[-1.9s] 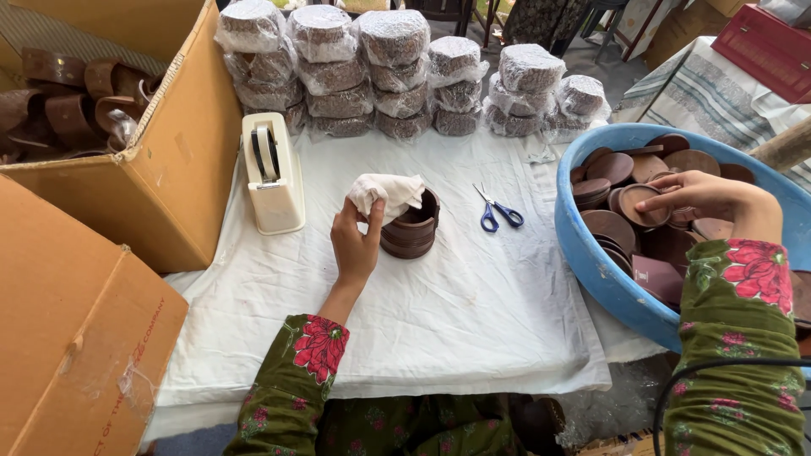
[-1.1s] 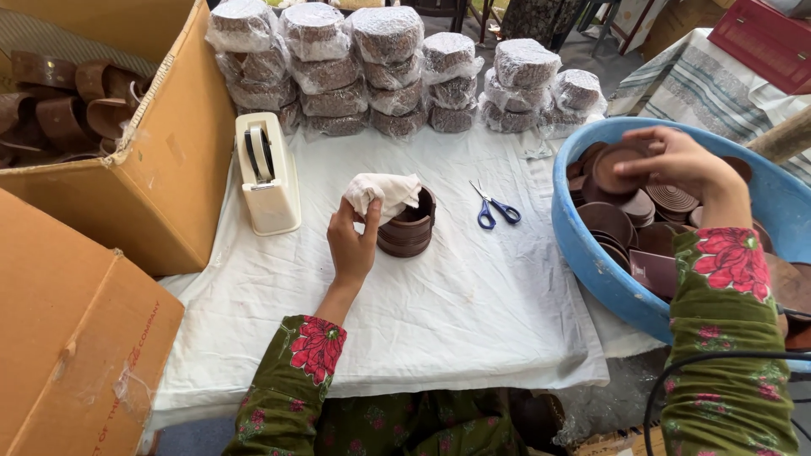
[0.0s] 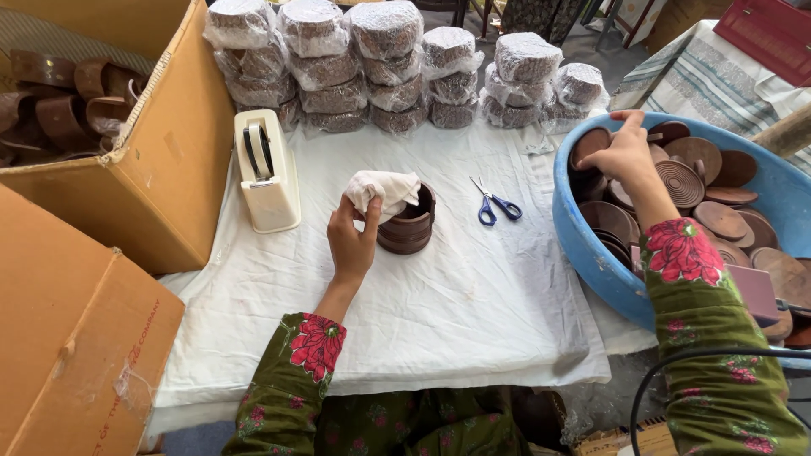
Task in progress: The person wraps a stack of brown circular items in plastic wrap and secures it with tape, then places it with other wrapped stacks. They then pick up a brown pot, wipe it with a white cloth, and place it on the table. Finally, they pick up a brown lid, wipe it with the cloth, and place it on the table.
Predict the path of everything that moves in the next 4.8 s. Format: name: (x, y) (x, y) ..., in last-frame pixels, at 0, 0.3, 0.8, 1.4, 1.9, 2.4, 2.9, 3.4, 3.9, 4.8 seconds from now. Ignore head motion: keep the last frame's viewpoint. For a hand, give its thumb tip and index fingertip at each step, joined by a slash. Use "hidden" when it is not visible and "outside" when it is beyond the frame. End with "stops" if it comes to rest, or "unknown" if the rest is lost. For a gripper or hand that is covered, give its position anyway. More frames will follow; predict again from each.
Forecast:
stack of brown wooden coasters: (590, 149) (585, 159) (566, 129) (475, 244) (477, 245) (490, 244) (485, 257) (473, 261) (471, 260) (481, 252)
right hand: (577, 163)/(615, 117) (570, 170)/(591, 143) (561, 149)/(564, 94) (474, 259)/(450, 225) (474, 252)/(452, 224) (492, 251)/(466, 208) (484, 274)/(462, 231) (481, 299)/(447, 240) (487, 288)/(455, 247) (486, 285)/(459, 232)

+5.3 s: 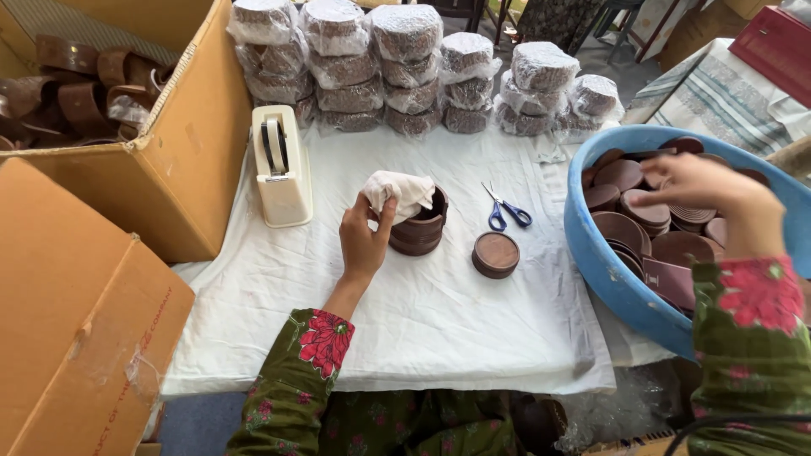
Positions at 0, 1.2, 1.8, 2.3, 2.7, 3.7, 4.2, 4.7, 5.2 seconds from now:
white cloth: (399, 193) (399, 195) (397, 196) (397, 193) (397, 194) (400, 194) (398, 215) (431, 194) (410, 204)
stack of carved brown wooden coasters: hidden (634, 169) (592, 189) (672, 135) (761, 125) (493, 246) (509, 241) stops
round brown wooden coaster: hidden hidden hidden hidden hidden hidden (502, 236) (512, 217) (522, 198)
left hand: (395, 201)/(384, 201) (394, 203)/(384, 203) (393, 204)/(384, 204) (392, 202)/(382, 202) (392, 202)/(382, 201) (395, 203)/(383, 205) (409, 233)/(400, 206) (527, 247)/(528, 213) (508, 194)/(497, 198)
right hand: (630, 204)/(646, 167) (613, 182)/(635, 142) (579, 207)/(586, 176) (673, 132)/(655, 117) outside/(738, 94) (488, 284)/(476, 196) (397, 206)/(392, 176) (445, 187)/(423, 169) (444, 174)/(402, 170)

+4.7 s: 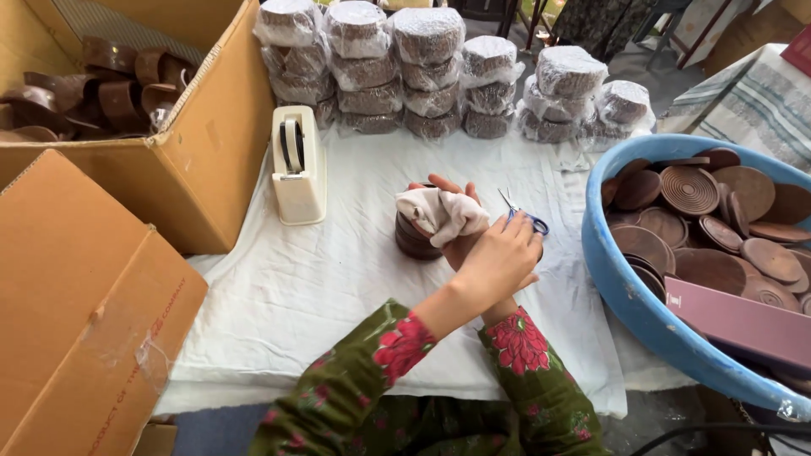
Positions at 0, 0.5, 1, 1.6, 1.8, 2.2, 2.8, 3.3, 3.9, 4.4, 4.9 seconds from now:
white cloth: (441, 213) (420, 221) (413, 193) (474, 184) (469, 194) (461, 196) (447, 200) (450, 203) (467, 191) (449, 184) (470, 197)
round brown wooden coaster: (522, 241) (534, 222) (417, 184) (457, 184) (449, 195) (443, 198) (430, 196) (429, 197) (433, 198) (452, 176) (441, 196)
left hand: (538, 271)/(541, 237) (519, 217)/(508, 220) (393, 197)/(402, 198) (444, 218)/(441, 194) (452, 230)/(418, 180) (459, 237)/(424, 178) (445, 230)/(410, 171) (442, 228)/(415, 172) (444, 224)/(415, 173) (448, 228)/(444, 182) (447, 224)/(417, 171)
right hand: (455, 207)/(435, 186) (456, 193)/(413, 187) (424, 175)/(432, 145) (469, 172)/(475, 159) (464, 176)/(463, 169) (460, 178)/(451, 170) (430, 193)/(448, 175) (458, 184)/(438, 159) (464, 179)/(463, 165) (462, 186)/(461, 152) (453, 185)/(456, 177)

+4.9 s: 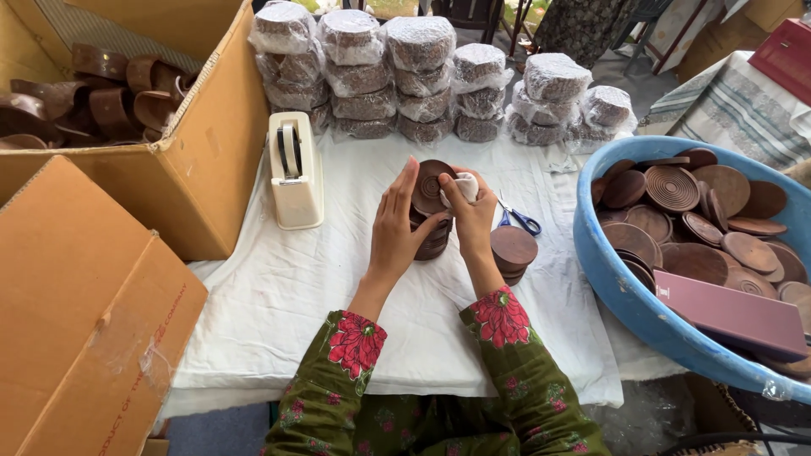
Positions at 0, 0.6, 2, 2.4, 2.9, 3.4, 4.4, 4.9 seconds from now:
white cloth: (461, 189) (449, 188) (436, 189) (428, 172) (448, 179) (482, 182) (458, 183) (482, 182)
round brown wooden coaster: (513, 244) (513, 244) (522, 250) (469, 184) (430, 190) (416, 175) (426, 185) (452, 185)
left hand: (440, 214)/(410, 163) (434, 213)/(399, 167) (523, 279)/(516, 230) (482, 212)/(454, 165) (447, 209)/(427, 160) (424, 192)/(402, 153) (399, 175)/(425, 172) (458, 219)/(430, 163)
right hand: (445, 176)/(447, 169) (440, 175)/(435, 164) (428, 182)/(437, 168) (443, 188)/(439, 166) (455, 168)/(442, 149) (510, 165)/(487, 168) (446, 172)/(445, 152) (474, 164)/(470, 161)

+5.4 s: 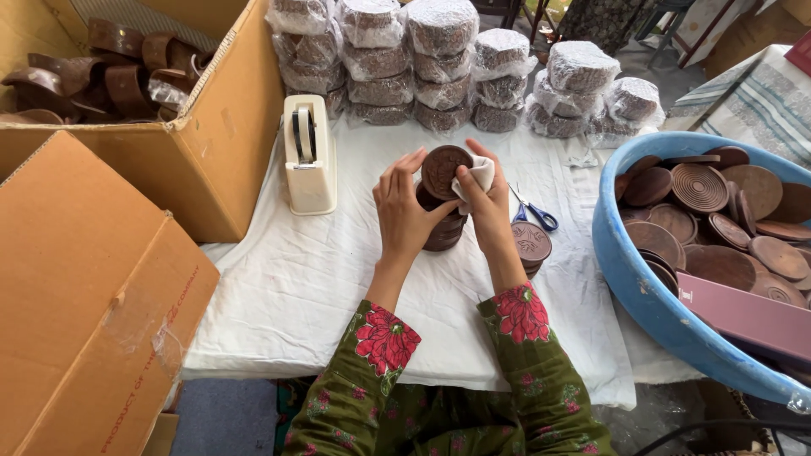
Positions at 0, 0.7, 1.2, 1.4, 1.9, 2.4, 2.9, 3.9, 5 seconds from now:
white cloth: (476, 177) (485, 176) (493, 174) (471, 179) (491, 176) (512, 170) (494, 171) (509, 172) (508, 167)
round brown wooden coaster: (447, 172) (457, 170) (461, 183) (443, 173) (462, 181) (443, 194) hidden hidden hidden
round brown wooden coaster: (528, 242) (528, 242) (528, 242) (528, 242) (528, 242) (528, 242) (528, 242) (457, 166) (472, 174)
left hand: (459, 201)/(421, 152) (463, 200)/(431, 156) (470, 215)/(449, 155) (458, 202)/(423, 151) (471, 213)/(442, 156) (457, 207)/(426, 168) (439, 181)/(424, 156) (485, 185)/(443, 125) (459, 179)/(453, 166)
right hand: (460, 169)/(468, 143) (472, 166)/(477, 147) (485, 159)/(479, 161) (454, 171)/(460, 145) (475, 162)/(481, 153) (534, 153)/(525, 146) (511, 154)/(502, 148) (533, 158)/(522, 148) (494, 154)/(498, 144)

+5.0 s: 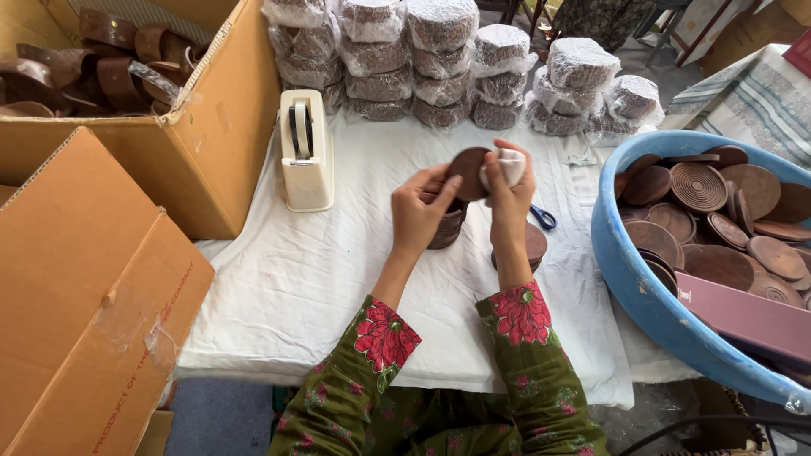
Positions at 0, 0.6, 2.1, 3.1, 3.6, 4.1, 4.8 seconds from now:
white cloth: (506, 167) (488, 168) (492, 168) (505, 179) (498, 182) (476, 185) (497, 171)
round brown wooden coaster: (470, 174) (458, 187) (463, 183) (435, 205) (435, 205) (435, 205) hidden
round brown wooden coaster: (531, 242) (531, 242) (531, 242) (531, 242) (531, 242) (501, 212) (454, 166)
left hand: (457, 179)/(451, 166) (485, 214)/(461, 148) (479, 211)/(463, 156) (451, 213)/(422, 160) (473, 191)/(462, 178) (544, 278)/(547, 225) (485, 189)/(443, 134)
right hand: (492, 154)/(496, 144) (484, 158)/(470, 156) (477, 160)/(478, 142) (520, 153)/(515, 161) (507, 158)/(505, 163) (479, 163)/(478, 165) (524, 158)/(504, 153)

